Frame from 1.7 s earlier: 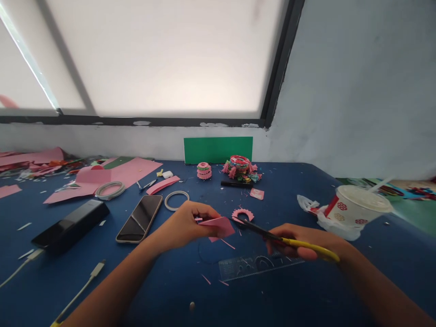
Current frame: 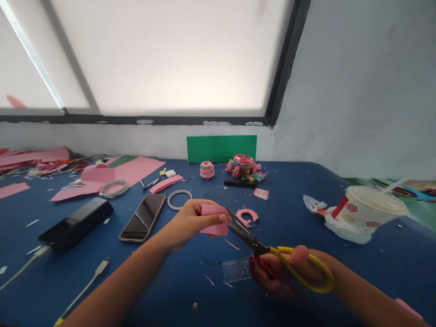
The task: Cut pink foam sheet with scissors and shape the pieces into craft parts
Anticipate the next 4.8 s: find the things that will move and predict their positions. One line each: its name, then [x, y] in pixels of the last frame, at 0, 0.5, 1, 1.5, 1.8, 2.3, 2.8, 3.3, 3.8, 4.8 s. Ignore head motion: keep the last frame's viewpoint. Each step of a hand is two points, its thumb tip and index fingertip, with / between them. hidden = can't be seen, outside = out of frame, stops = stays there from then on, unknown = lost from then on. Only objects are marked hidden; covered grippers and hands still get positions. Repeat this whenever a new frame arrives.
scissors with red and yellow handles: [271, 253] [276, 241] [274, 241] [273, 249] [269, 247] [263, 249] [262, 248] [278, 222] [265, 229] [274, 216]
pink foam square: [214, 220] [212, 210] [210, 207] [219, 222] [222, 224] [220, 221] [230, 238] [228, 220] [221, 218] [221, 216]
left hand: [228, 217]/[227, 217] [221, 211]/[220, 221] [219, 209]/[218, 220] [227, 226]/[219, 241] [229, 231]/[224, 243] [227, 228]/[215, 241] [236, 243]/[230, 256] [235, 234]/[239, 224] [227, 212]/[228, 214] [225, 208]/[225, 209]
right hand: [302, 247]/[275, 284] [311, 235]/[277, 273] [275, 235]/[274, 269] [310, 238]/[280, 286] [307, 239]/[276, 279] [273, 246]/[262, 275] [279, 245]/[264, 274] [304, 218]/[275, 238] [254, 247]/[267, 232] [270, 216]/[282, 214]

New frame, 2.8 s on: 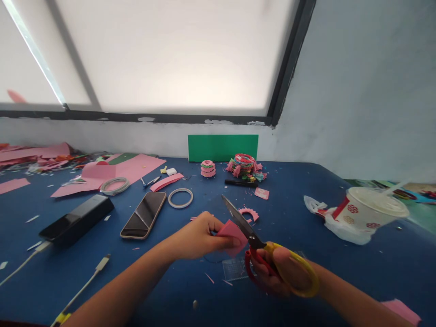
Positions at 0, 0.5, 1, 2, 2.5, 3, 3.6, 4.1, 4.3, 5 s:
scissors with red and yellow handles: [263, 247] [280, 222] [266, 228] [275, 216] [275, 216] [273, 217] [272, 216] [272, 217] [270, 217] [267, 219]
pink foam square: [232, 237] [230, 219] [223, 216] [223, 214] [223, 215] [223, 215] [222, 214] [222, 215] [222, 215] [224, 218]
left hand: [238, 241]/[232, 254] [237, 233]/[240, 223] [229, 210]/[230, 213] [227, 207]/[227, 208] [227, 207]/[228, 209] [228, 208]/[229, 209] [227, 207]/[229, 209] [226, 208]/[228, 206] [226, 207]/[229, 206] [230, 211]/[231, 212]
right hand: [281, 245]/[264, 273] [306, 218]/[276, 237] [255, 246]/[268, 232] [271, 216]/[283, 213] [272, 216]/[284, 211] [269, 217]/[281, 212] [270, 217]/[282, 213] [268, 218]/[281, 212] [265, 220]/[279, 212] [262, 223]/[275, 216]

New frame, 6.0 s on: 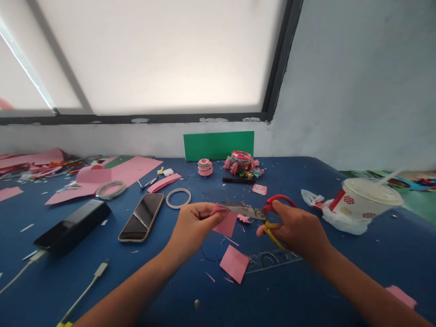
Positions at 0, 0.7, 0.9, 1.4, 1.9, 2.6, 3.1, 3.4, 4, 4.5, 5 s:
scissors with red and yellow handles: [264, 216] [264, 216] [264, 216] [265, 217] [263, 217] [262, 218] [271, 204] [267, 205] [265, 208] [265, 205] [274, 204]
pink foam square: [224, 221] [225, 221] [225, 222] [225, 222] [225, 223] [228, 225] [206, 235] [199, 236] stops
pink foam square: [234, 263] [234, 263] [234, 263] [234, 263] [234, 263] [234, 263] [234, 263] [234, 264] [221, 210] [204, 191] [189, 243]
pink foam square: hidden hidden hidden hidden hidden hidden hidden hidden hidden [197, 196] [196, 235]
left hand: [229, 213]/[231, 213] [229, 212]/[231, 211] [229, 213]/[231, 212] [229, 214]/[231, 213] [228, 215]/[231, 215] [231, 219]/[236, 218] [217, 231]/[217, 213] [236, 264]/[239, 255] [224, 206]/[223, 208] [200, 194]/[201, 184] [188, 239]/[195, 234]
right hand: [257, 222]/[272, 211] [257, 222]/[272, 215] [256, 224]/[273, 215] [258, 223]/[272, 215] [256, 223]/[270, 214] [258, 222]/[270, 218] [266, 207]/[271, 209] [264, 207]/[267, 210] [259, 211]/[261, 209] [261, 207]/[264, 206] [267, 205]/[276, 204]

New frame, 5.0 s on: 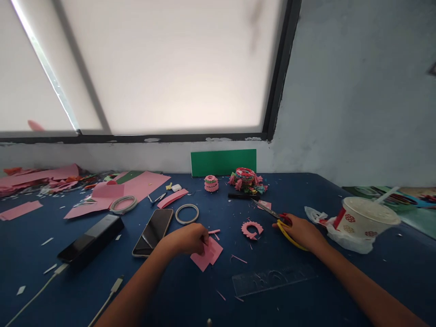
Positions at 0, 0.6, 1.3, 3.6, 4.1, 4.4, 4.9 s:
scissors with red and yellow handles: [281, 221] [282, 223] [288, 228] stops
pink foam square: [203, 257] [200, 238] [189, 252] [189, 252] [185, 251] [191, 239] [195, 226]
pink foam square: [208, 251] [209, 236] hidden [190, 253] [190, 246] [190, 242] [192, 230]
clear plastic stencil ruler: [273, 278] [273, 278] [273, 278] [280, 238] [222, 219] [225, 222] [225, 222]
pink fringed foam ring: [252, 230] [252, 230] [251, 228] [264, 220] stops
left hand: [200, 254]/[207, 249] [204, 232]/[204, 236] [209, 224]/[211, 228] unknown
right hand: [275, 221]/[283, 220] [279, 223]/[282, 217] [251, 237]/[248, 230] [301, 254]/[295, 244] [233, 228]/[230, 213] [224, 249]/[223, 236] [238, 249]/[235, 235]

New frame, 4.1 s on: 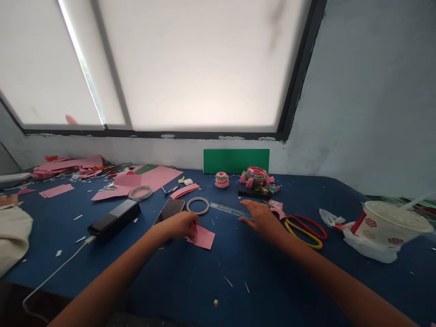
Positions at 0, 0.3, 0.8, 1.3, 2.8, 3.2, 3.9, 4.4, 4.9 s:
pink foam square: [206, 240] [206, 240] [206, 240] [206, 240] [250, 231] [249, 240] [256, 240] [255, 250] [256, 241]
pink foam square: [196, 234] [202, 225] [206, 214] [204, 213] [204, 213] [204, 213] [226, 223] [233, 256] [233, 256]
pink foam square: [200, 233] [200, 229] [203, 219] [204, 214] stops
clear plastic stencil ruler: [232, 211] [235, 214] [235, 214] [233, 204] [160, 194] stops
left hand: [193, 239]/[199, 228] [199, 222]/[200, 220] [206, 208]/[206, 209] [219, 199]/[218, 198] [245, 224]/[240, 241] [247, 237]/[246, 243] [228, 224]/[227, 219] [246, 249]/[248, 246] [249, 238]/[251, 239]
right hand: [242, 220]/[240, 207] [233, 238]/[232, 227] [246, 239]/[244, 226] [272, 213]/[270, 208] [252, 228]/[248, 235] [250, 236]/[252, 247] [252, 232]/[251, 235] [254, 243]/[250, 247] [258, 244]/[256, 235]

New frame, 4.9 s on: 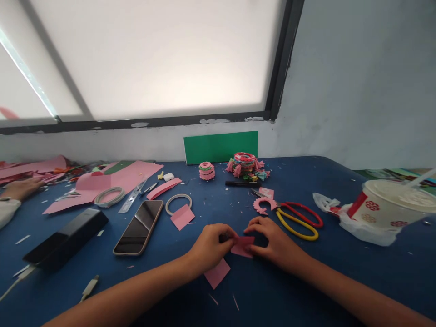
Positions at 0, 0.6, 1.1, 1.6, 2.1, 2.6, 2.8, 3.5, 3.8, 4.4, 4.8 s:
left hand: [235, 242]/[238, 243] [234, 240]/[233, 244] [233, 241]/[237, 241] [230, 244]/[237, 248] [228, 244]/[238, 244] [229, 244]/[238, 246] [229, 244]/[238, 247] [234, 249]/[236, 249] [234, 249]/[234, 250] [221, 248]/[239, 252] [227, 247]/[238, 246]
right hand: [246, 246]/[244, 235] [245, 235]/[250, 241] [250, 247]/[243, 252] [253, 258]/[243, 261] [253, 254]/[244, 258] [254, 255]/[244, 259] [255, 256]/[245, 260] [254, 257]/[244, 259] [253, 257]/[243, 259] [264, 253]/[251, 254] [272, 250]/[265, 253]

